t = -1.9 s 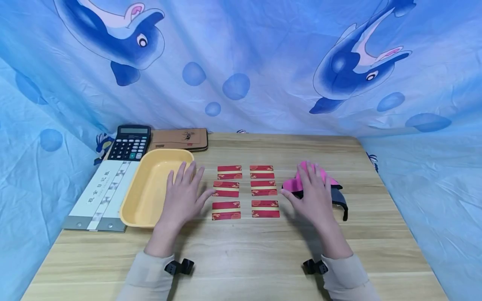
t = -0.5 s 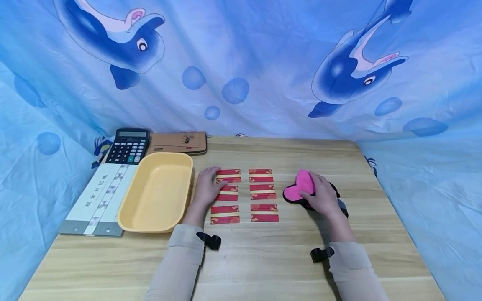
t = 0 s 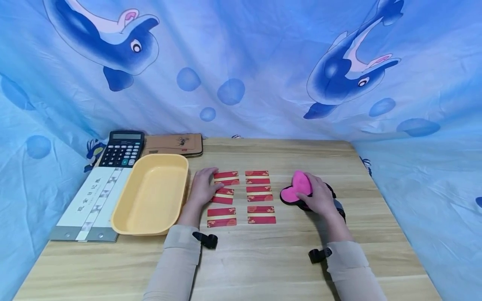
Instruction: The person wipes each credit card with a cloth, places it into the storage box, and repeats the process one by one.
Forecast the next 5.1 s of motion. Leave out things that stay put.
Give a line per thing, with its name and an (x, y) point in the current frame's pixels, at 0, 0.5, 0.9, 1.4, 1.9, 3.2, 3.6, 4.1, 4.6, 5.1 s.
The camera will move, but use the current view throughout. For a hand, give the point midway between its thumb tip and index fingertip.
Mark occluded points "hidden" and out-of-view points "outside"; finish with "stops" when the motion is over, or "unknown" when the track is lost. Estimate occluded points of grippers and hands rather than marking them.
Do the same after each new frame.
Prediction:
pink cleaning cloth: (300, 188) (300, 188) (302, 187) (301, 185) (290, 194) (255, 190) (263, 184) (256, 187) (278, 182) (283, 185)
red credit card: (227, 178) (225, 179) (229, 177) (232, 169) (240, 171) (247, 174) (252, 173) (247, 173) (240, 166) (237, 160)
left hand: (216, 176) (216, 176) (219, 174) (221, 168) (229, 168) (245, 177) (245, 174) (246, 175) (225, 161) (229, 168)
right hand: (299, 184) (300, 183) (301, 182) (304, 177) (292, 178) (253, 174) (259, 169) (254, 172) (274, 167) (284, 167)

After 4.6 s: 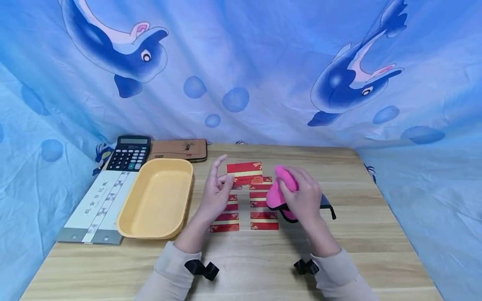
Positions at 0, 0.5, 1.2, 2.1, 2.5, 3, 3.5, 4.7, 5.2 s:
pink cleaning cloth: (282, 189) (287, 192) (281, 196) (256, 194) (259, 190) (260, 192) (281, 188) (307, 190) (307, 190)
red credit card: (245, 173) (242, 167) (238, 172) (247, 176) (250, 175) (249, 176) (235, 169) (167, 169) (170, 178)
left hand: (230, 167) (233, 175) (227, 172) (245, 180) (246, 177) (246, 180) (220, 170) (148, 167) (152, 176)
right hand: (278, 174) (287, 174) (278, 179) (254, 178) (255, 176) (259, 176) (282, 171) (310, 173) (311, 173)

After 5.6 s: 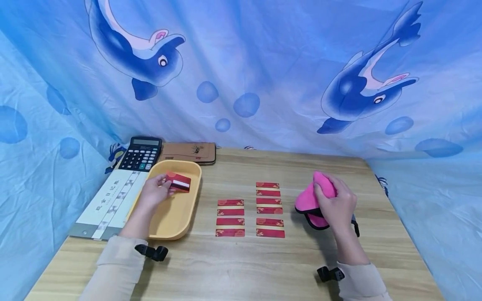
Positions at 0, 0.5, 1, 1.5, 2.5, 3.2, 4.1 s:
left hand: (162, 179) (160, 178) (160, 172) (194, 163) (241, 179) (252, 185) (258, 187)

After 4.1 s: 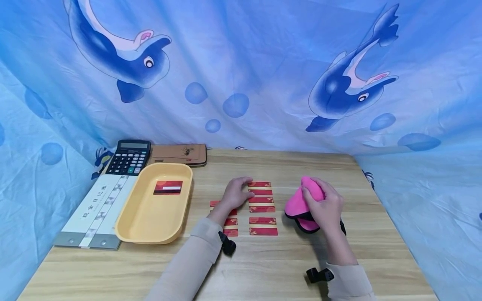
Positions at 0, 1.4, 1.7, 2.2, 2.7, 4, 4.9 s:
pink cleaning cloth: (304, 201) (303, 201) (297, 202) (272, 195) (270, 193) (285, 193) (283, 192)
red credit card: (260, 188) (252, 181) (257, 176) (262, 183) (259, 184) (252, 178) (243, 171)
left hand: (249, 186) (243, 180) (248, 176) (260, 181) (252, 179) (238, 176) (230, 173)
right hand: (306, 184) (305, 184) (296, 186) (270, 181) (268, 178) (285, 176) (284, 174)

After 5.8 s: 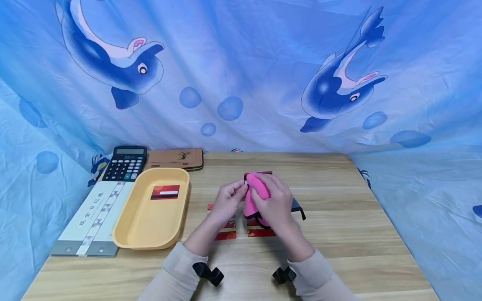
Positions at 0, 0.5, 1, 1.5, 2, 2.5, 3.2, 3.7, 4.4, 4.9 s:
pink cleaning cloth: (255, 195) (251, 195) (264, 192) (279, 192) (285, 192) (288, 193) (291, 194) stops
red credit card: (258, 174) (257, 174) (249, 182) (227, 173) (198, 165) (178, 168) (167, 179) (164, 187) (170, 191) (170, 193)
left hand: (245, 184) (244, 185) (239, 185) (213, 176) (182, 166) (159, 168) (147, 179) (145, 187) (147, 181) (177, 169)
right hand: (249, 181) (248, 182) (265, 175) (278, 175) (287, 175) (290, 175) (293, 176) stops

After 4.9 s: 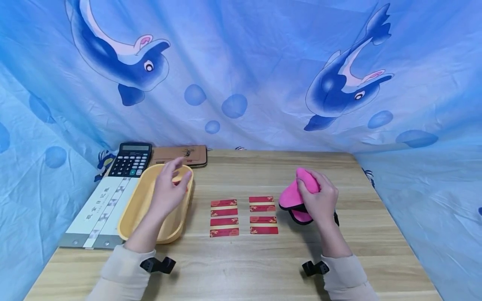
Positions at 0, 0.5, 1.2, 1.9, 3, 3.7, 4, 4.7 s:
pink cleaning cloth: (297, 193) (297, 195) (295, 196) (293, 196) (284, 196) (268, 194) (260, 193) (270, 191)
red credit card: (224, 207) (224, 207) (224, 207) (225, 201) (250, 177) (260, 176) (273, 169) (262, 177)
left hand: (182, 165) (224, 198) (217, 205) (216, 201) (234, 181) (250, 179) (253, 179) (248, 179)
right hand: (301, 175) (300, 177) (297, 178) (292, 180) (284, 178) (265, 177) (254, 180) (266, 176)

